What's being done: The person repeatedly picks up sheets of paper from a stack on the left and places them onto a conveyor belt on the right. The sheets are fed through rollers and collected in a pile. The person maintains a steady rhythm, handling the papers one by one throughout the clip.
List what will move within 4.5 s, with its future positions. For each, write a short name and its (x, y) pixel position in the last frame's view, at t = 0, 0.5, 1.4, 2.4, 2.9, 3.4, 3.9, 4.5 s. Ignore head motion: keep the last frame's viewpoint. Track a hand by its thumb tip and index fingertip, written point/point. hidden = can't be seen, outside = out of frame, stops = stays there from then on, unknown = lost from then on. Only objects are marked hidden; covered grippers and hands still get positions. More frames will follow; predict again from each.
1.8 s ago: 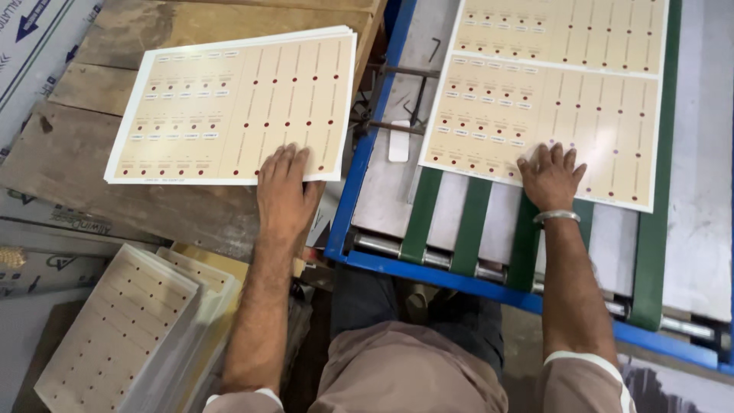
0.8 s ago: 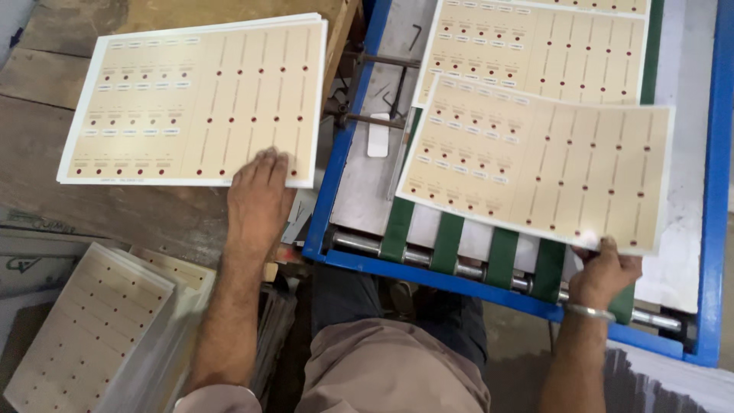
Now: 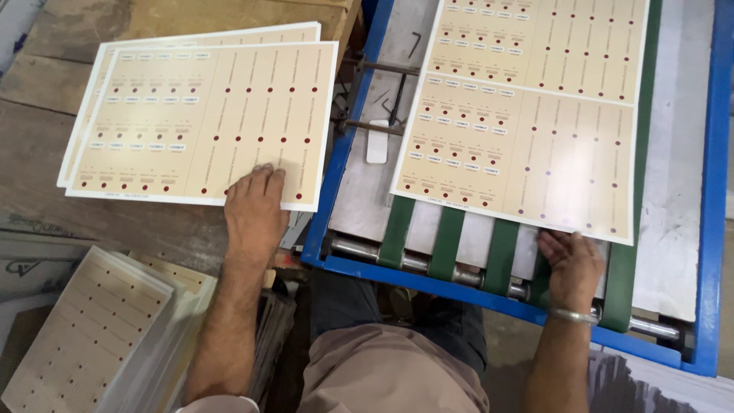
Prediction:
beige printed sheet: (516, 155) (510, 44) (510, 44) (510, 44) (510, 44) (510, 44) hidden hidden
beige printed sheet: (206, 124) (275, 156) (511, 195) (479, 64) stops
beige printed sheet: hidden (133, 83) (203, 115) (201, 113) (348, 165) (503, 185) (479, 191) (473, 76)
beige printed sheet: hidden hidden hidden hidden (172, 105) (197, 123) (197, 126) (202, 125)
left hand: (277, 198)/(280, 170) (348, 232)/(361, 205) (283, 196)/(286, 169) (270, 185)/(274, 160) (391, 251)/(390, 214) (279, 196)/(283, 171) (274, 194)/(283, 172) (274, 206)/(272, 170)
right hand: (579, 233)/(569, 227) (429, 255)/(421, 229) (595, 272)/(610, 264) (545, 252)/(540, 243) (467, 224)/(473, 222) (605, 260)/(621, 264) (594, 260)/(603, 250) (561, 269)/(557, 260)

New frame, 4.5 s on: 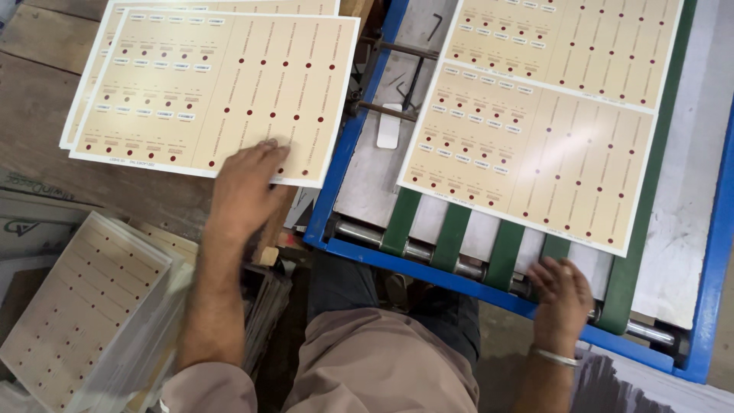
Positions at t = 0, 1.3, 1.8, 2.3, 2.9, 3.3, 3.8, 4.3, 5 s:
beige printed sheet: (216, 95) (510, 204) (513, 185) (540, 61) stops
beige printed sheet: hidden (210, 91) (209, 97) (206, 88) (399, 164) (515, 190) (507, 196) (511, 174) (542, 49)
beige printed sheet: hidden hidden hidden hidden (189, 83) (206, 91) (210, 89) (205, 95) (211, 92)
left hand: (283, 185)/(284, 147) (287, 177)/(286, 147) (280, 176)/(286, 151) (280, 173)/(282, 143) (356, 209)/(344, 167) (289, 176)/(286, 149) (283, 176)/(284, 145) (277, 175)/(283, 148) (284, 180)/(286, 147)
right hand: (568, 268)/(564, 258) (595, 282)/(605, 275) (591, 257)/(590, 247) (542, 261)/(537, 250) (524, 225)/(541, 209) (610, 271)/(624, 270) (596, 281)/(607, 276) (587, 262)/(584, 249) (582, 222)/(574, 218)

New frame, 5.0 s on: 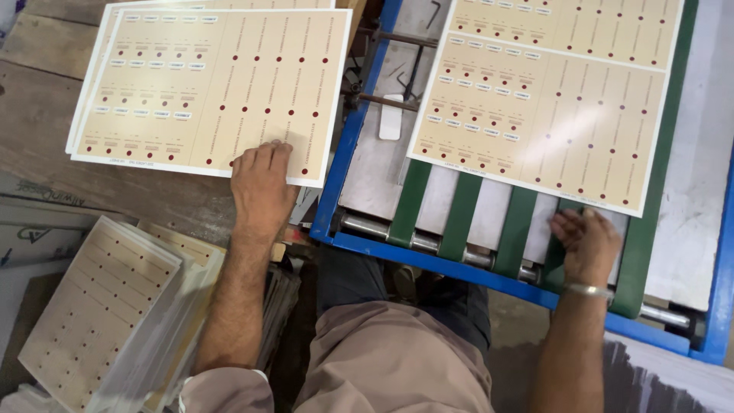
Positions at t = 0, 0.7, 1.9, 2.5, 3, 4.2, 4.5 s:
beige printed sheet: (212, 94) (392, 150) (510, 137) stops
beige printed sheet: hidden (191, 94) (209, 106) (347, 155) (559, 182) (529, 148) (562, 62)
beige printed sheet: hidden hidden hidden (170, 92) (200, 100) (204, 95) (203, 90)
left hand: (288, 179)/(288, 145) (393, 218)/(388, 180) (282, 186)/(285, 155) (419, 261)/(418, 227) (292, 175)/(285, 139) (283, 181)/(284, 146) (275, 180)/(276, 142)
right hand: (590, 210)/(581, 207) (513, 205)/(524, 189) (540, 240)/(529, 232) (445, 229)/(445, 213) (632, 261)/(648, 261) (580, 233)/(572, 220) (541, 242)/(529, 231)

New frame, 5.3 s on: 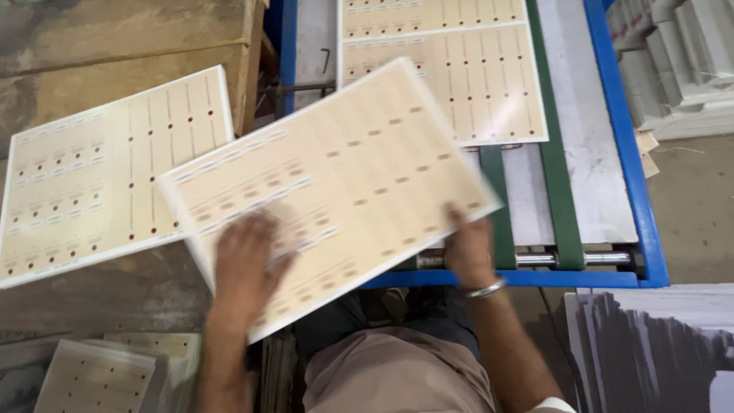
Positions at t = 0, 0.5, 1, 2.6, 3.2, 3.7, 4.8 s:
beige printed sheet: (333, 195) (454, 181) (437, 161) (423, 61) stops
beige printed sheet: (115, 172) (99, 187) (101, 189) (299, 187) (437, 164) (420, 146) (304, 82)
beige printed sheet: hidden hidden hidden (92, 185) (105, 198) (105, 199) (380, 174)
left hand: (294, 255)/(272, 219) (220, 239)/(210, 217) (219, 239)/(213, 217) (291, 249)/(270, 214) (219, 237)/(218, 214) (226, 245)/(220, 215) (244, 236)/(212, 205)
right hand: (449, 206)/(450, 200) (546, 220)/(555, 212) (525, 197)/(527, 187) (444, 207)/(444, 200) (542, 200)/(549, 196) (505, 200)/(497, 195) (524, 208)/(530, 197)

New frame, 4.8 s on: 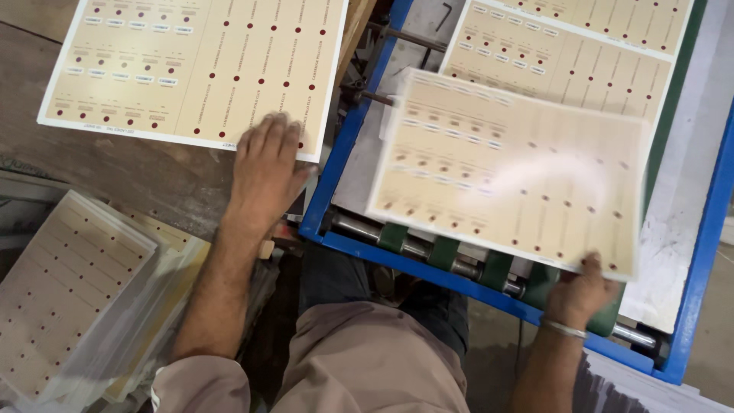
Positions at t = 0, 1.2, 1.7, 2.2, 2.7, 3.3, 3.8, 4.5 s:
beige printed sheet: (510, 172) (564, 57) stops
beige printed sheet: (195, 65) (203, 77) (324, 146) (523, 185) (519, 191) (568, 60) stops
beige printed sheet: hidden hidden (166, 57) (189, 64) (204, 73) (205, 72) (292, 131) (523, 197)
beige printed sheet: hidden hidden hidden hidden hidden hidden (129, 50) (184, 57)
left hand: (313, 169)/(295, 124) (295, 176)/(296, 140) (420, 259)/(428, 225) (298, 159)/(285, 117) (285, 167)/(291, 137) (287, 162)/(282, 131) (367, 219)/(388, 188) (304, 159)/(295, 124)
right hand: (591, 253)/(602, 245) (527, 254)/(516, 245) (434, 236)/(429, 217) (608, 265)/(621, 269) (597, 280)/(610, 273) (533, 252)/(522, 243) (443, 248)/(433, 226) (598, 275)/(611, 269)

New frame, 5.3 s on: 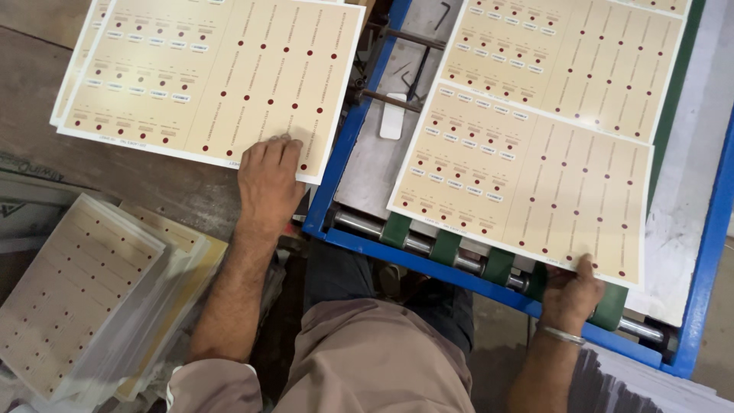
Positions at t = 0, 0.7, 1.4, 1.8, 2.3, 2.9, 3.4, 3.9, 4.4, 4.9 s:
beige printed sheet: (522, 184) (554, 75) (554, 75) (554, 75) (554, 75) (554, 75) (554, 75) (554, 75) hidden hidden
beige printed sheet: (212, 83) (315, 146) (528, 201) (514, 211) (517, 181) (554, 72) stops
beige printed sheet: hidden (163, 54) (194, 67) (201, 74) (205, 72) (305, 136) (475, 175) (522, 216) (517, 195) (516, 163)
beige printed sheet: hidden hidden hidden hidden hidden (176, 64) (176, 64) (203, 70) (209, 76) (214, 85)
left hand: (289, 167)/(297, 142) (403, 246)/(416, 216) (305, 159)/(298, 121) (294, 162)/(301, 143) (298, 166)/(287, 129) (389, 229)/(401, 204) (333, 188)/(316, 146) (289, 165)/(295, 139) (292, 160)/(292, 135) (292, 173)/(298, 139)
right hand: (587, 255)/(588, 242) (429, 255)/(422, 234) (611, 281)/(623, 275) (596, 289)/(605, 281) (557, 261)/(547, 255) (441, 258)/(431, 234) (573, 253)/(583, 244) (598, 299)/(606, 297) (586, 268)/(583, 258) (493, 257)/(483, 247)

